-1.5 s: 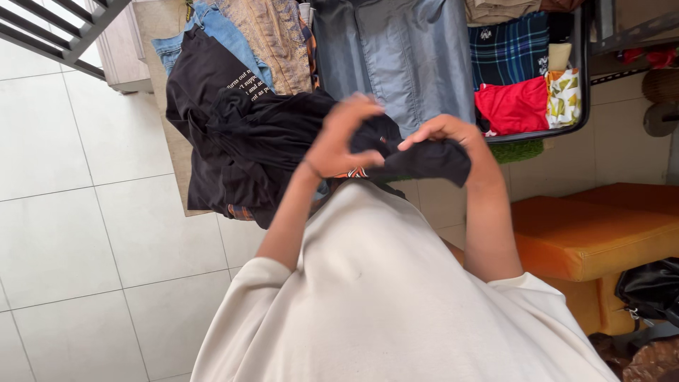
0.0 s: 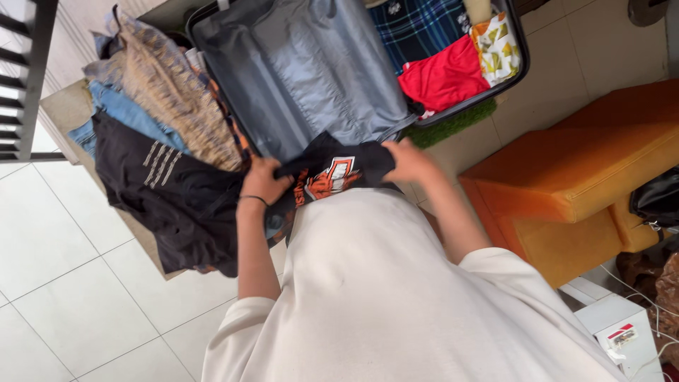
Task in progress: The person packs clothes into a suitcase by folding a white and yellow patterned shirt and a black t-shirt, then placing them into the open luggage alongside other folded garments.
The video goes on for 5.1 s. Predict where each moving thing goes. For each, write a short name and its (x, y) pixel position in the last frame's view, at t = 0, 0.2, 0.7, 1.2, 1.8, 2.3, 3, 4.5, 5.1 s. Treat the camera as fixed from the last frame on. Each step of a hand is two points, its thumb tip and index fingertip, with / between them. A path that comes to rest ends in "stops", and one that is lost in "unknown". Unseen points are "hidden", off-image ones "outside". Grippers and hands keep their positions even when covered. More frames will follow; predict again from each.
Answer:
black t-shirt with orange logo: (324, 175) (331, 166) (329, 99) outside (382, 31) (374, 49) (386, 66) (367, 52) (359, 40)
left hand: (292, 178)/(279, 163) (307, 192)/(295, 174) (287, 133)/(272, 124) (269, 5)/outside (279, 132)/(279, 125) (286, 150)/(283, 146) (287, 168)/(288, 170) (289, 139)/(286, 135) (286, 62)/(268, 54)
right hand: (381, 178)/(382, 141) (371, 174)/(373, 139) (400, 70)/(396, 62) unknown

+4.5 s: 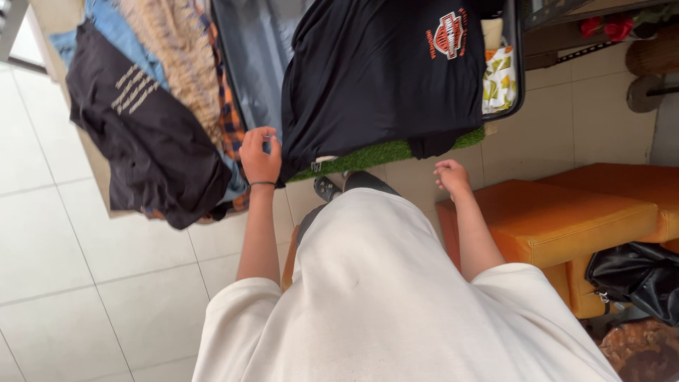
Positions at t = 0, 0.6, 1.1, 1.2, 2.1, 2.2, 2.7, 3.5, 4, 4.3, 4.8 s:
black t-shirt with orange logo: (380, 76) (378, 57) (374, 50) (375, 46) (345, 50) (346, 50) (350, 46) (364, 50) (377, 81) (383, 89) (386, 90)
left hand: (274, 138)/(272, 133) (297, 55)/(281, 40) (296, 46)/(287, 41) (297, 51)/(285, 39) (216, 31)/(204, 22) (210, 28)/(201, 20) (309, 84)/(291, 58) (315, 130)/(304, 106) (311, 166)/(317, 151) (310, 171)/(314, 162) (313, 181)/(314, 177)
right hand: (441, 170)/(437, 166) (441, 63)/(439, 59) (432, 3)/outside (428, 6)/outside (425, 4)/outside (425, 3)/outside (376, 45)/(388, 17) (464, 112)/(491, 101) (447, 152)/(448, 149) (466, 171)/(465, 164) (481, 177)/(490, 176)

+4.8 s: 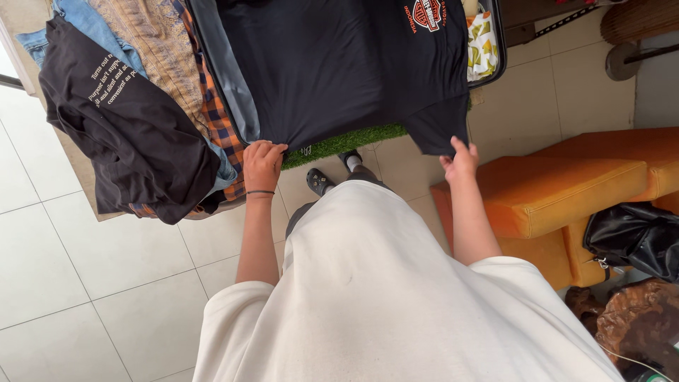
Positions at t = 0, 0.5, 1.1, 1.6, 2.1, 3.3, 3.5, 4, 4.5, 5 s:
black t-shirt with orange logo: (345, 55) (350, 61) (382, 71) (399, 98) (397, 120) (379, 121) (375, 122) (367, 119) (351, 62) (324, 14)
left hand: (282, 152)/(282, 146) (276, 158)/(283, 150) (436, 161)/(439, 146) (452, 146)/(454, 138) (447, 145)/(449, 140) (406, 138)/(413, 130) (401, 144)/(404, 134) (399, 159)/(393, 148) (319, 114)/(320, 110) outside
right hand: (454, 136)/(463, 136) (448, 142)/(447, 143) (457, 134)/(452, 130) (462, 129)/(458, 128) (450, 148)/(452, 134) (467, 138)/(474, 137) (466, 144)/(472, 138) (449, 152)/(450, 143) (426, 143)/(423, 137) outside

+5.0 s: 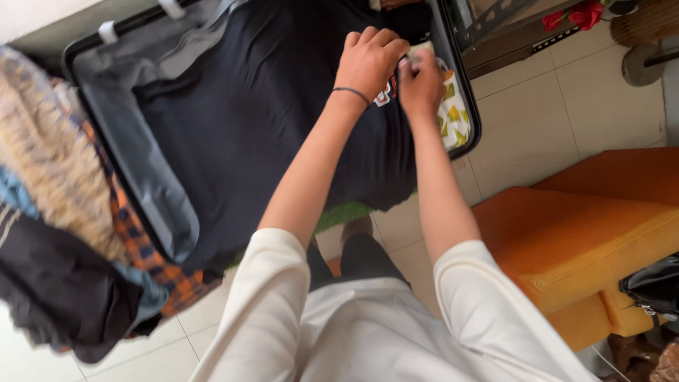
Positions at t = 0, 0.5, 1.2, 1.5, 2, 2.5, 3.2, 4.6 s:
black t-shirt with orange logo: (286, 117) (292, 105) (288, 104) (276, 117) (273, 133) (270, 113) (240, 102) (228, 95)
left hand: (395, 57)/(406, 49) (396, 50)/(403, 46) (391, 37)/(394, 30) (381, 32)/(382, 27) (249, 152)/(250, 144) (196, 211)/(197, 211) (176, 222)/(168, 226) (162, 234)/(157, 231)
right hand: (408, 59)/(417, 52) (417, 78)/(425, 80) (410, 89)/(418, 81) (428, 110)/(431, 111) (333, 138)/(328, 126) (202, 208)/(183, 211) (195, 173)/(189, 173) (119, 87)/(98, 65)

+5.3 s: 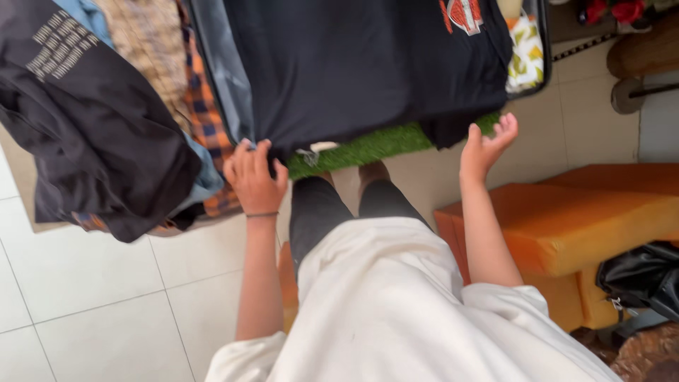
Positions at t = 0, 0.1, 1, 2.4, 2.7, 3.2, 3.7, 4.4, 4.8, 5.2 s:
black t-shirt with orange logo: (366, 55) (371, 64) (380, 72) (373, 61) (372, 46) (378, 36) (376, 28) (372, 40) (370, 41) (376, 29)
left hand: (273, 160)/(266, 144) (278, 164)/(271, 145) (272, 165)/(277, 148) (276, 111)/(268, 116) (276, 93)/(264, 100) (305, 91)/(296, 79) (468, 46)/(472, 17) (449, 24)/(439, 16) (444, 20)/(438, 13) (463, 27)/(464, 24)
right hand: (471, 126)/(501, 111) (473, 126)/(512, 113) (483, 133)/(467, 127) (534, 17)/(538, 11) outside/(503, 0) outside (494, 14)/outside outside outside (535, 20)/(541, 10)

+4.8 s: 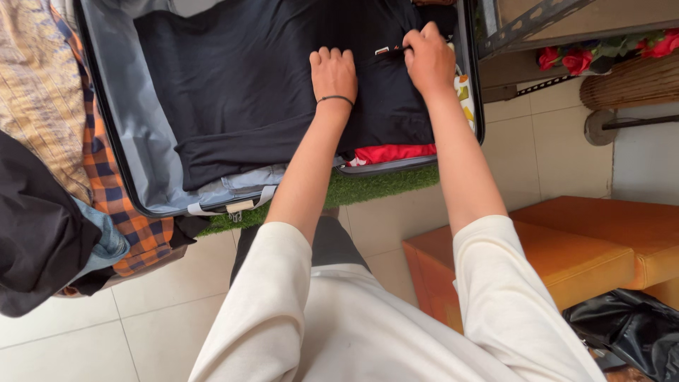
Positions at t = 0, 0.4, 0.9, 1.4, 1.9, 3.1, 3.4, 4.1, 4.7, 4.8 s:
black t-shirt with orange logo: (286, 83) (278, 76) (284, 75) (287, 69) (289, 67) (309, 72) (309, 72) (309, 72) (301, 88) (303, 89)
left hand: (350, 68)/(343, 62) (353, 82)/(351, 80) (359, 130)/(364, 119) (352, 90)/(342, 86) (378, 113)/(371, 92) (375, 135)/(366, 108) (377, 138)/(364, 109) (349, 137)/(348, 103) (165, 46)/(144, 16) (170, 43)/(140, 7)
right hand: (406, 51)/(407, 41) (422, 79)/(425, 71) (408, 126)/(410, 117) (421, 78)/(429, 75) (381, 112)/(386, 87) (411, 138)/(432, 113) (409, 141)/(435, 112) (416, 118)/(441, 89) outside outside

